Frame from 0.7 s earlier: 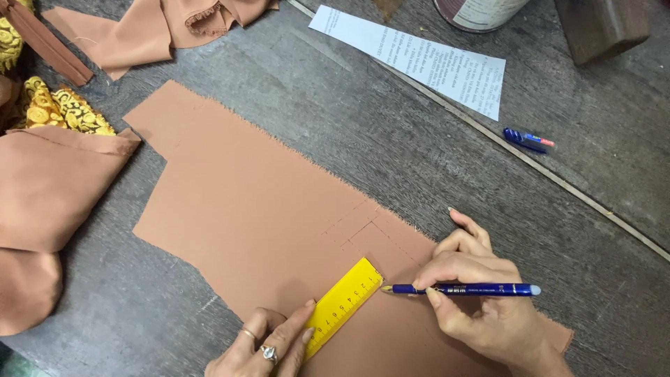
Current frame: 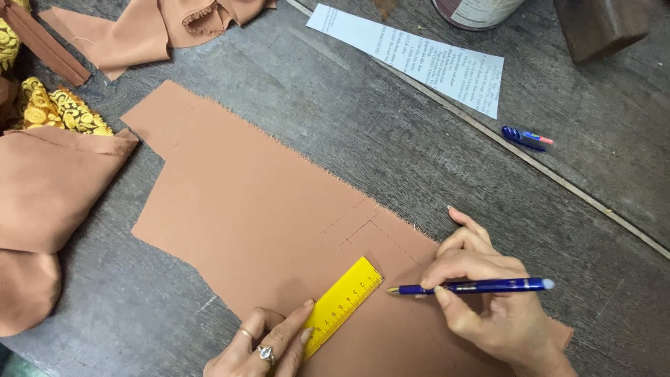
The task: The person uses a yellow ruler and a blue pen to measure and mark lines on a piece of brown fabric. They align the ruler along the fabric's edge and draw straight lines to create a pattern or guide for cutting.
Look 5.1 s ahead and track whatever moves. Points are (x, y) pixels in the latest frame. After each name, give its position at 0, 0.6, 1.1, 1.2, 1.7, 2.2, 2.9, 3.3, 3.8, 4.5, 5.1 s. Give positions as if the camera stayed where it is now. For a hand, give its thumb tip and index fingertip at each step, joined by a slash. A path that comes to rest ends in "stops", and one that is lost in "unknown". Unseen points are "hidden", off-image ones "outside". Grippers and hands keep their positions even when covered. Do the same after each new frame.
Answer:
yellow ruler: (337, 306) (344, 315) (345, 314) (345, 314) (344, 314) (345, 314) (352, 323) stops
blue pen: (472, 287) (499, 292) (492, 292) (492, 292) (475, 301) (471, 300) (506, 300) (505, 301) (501, 301) (481, 310) (480, 309)
left hand: (294, 322)/(307, 300) (302, 329)/(314, 304) (301, 331)/(313, 303) (301, 329)/(312, 303) (294, 331)/(311, 302) (299, 329)/(311, 303) (313, 343)/(320, 315) (313, 343)/(321, 314) (312, 342)/(320, 313) (308, 338)/(319, 312) (306, 335)/(318, 312)
right hand: (434, 285)/(428, 288) (461, 287)/(453, 287) (454, 286)/(449, 288) (454, 287)/(448, 288) (439, 293)/(434, 298) (433, 291)/(429, 300) (465, 295)/(459, 296) (465, 296)/(458, 298) (462, 296)/(455, 297) (443, 300)/(437, 310) (443, 302)/(438, 310)

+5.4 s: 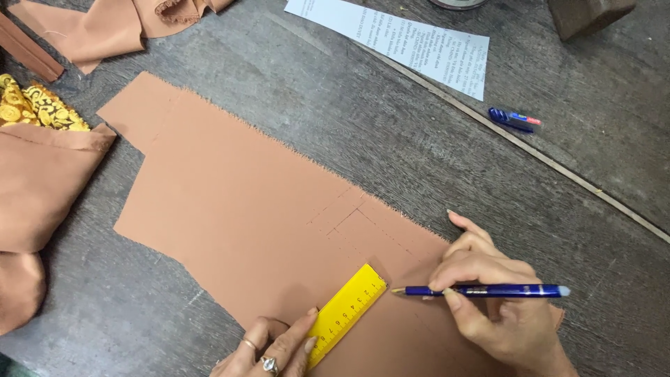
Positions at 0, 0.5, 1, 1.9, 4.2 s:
yellow ruler: (340, 313) (348, 318) (348, 317) (349, 316) outside
blue pen: (481, 290) (493, 293) (490, 291) (477, 298) outside
left hand: (301, 329)/(309, 306) (310, 336)/(317, 310) (307, 333)/(315, 309) (306, 334)/(316, 308) (28, 368)/(34, 342)
right hand: (440, 288)/(436, 292) (454, 289)/(446, 290) (451, 287)/(446, 289) (437, 293)/(431, 300) outside

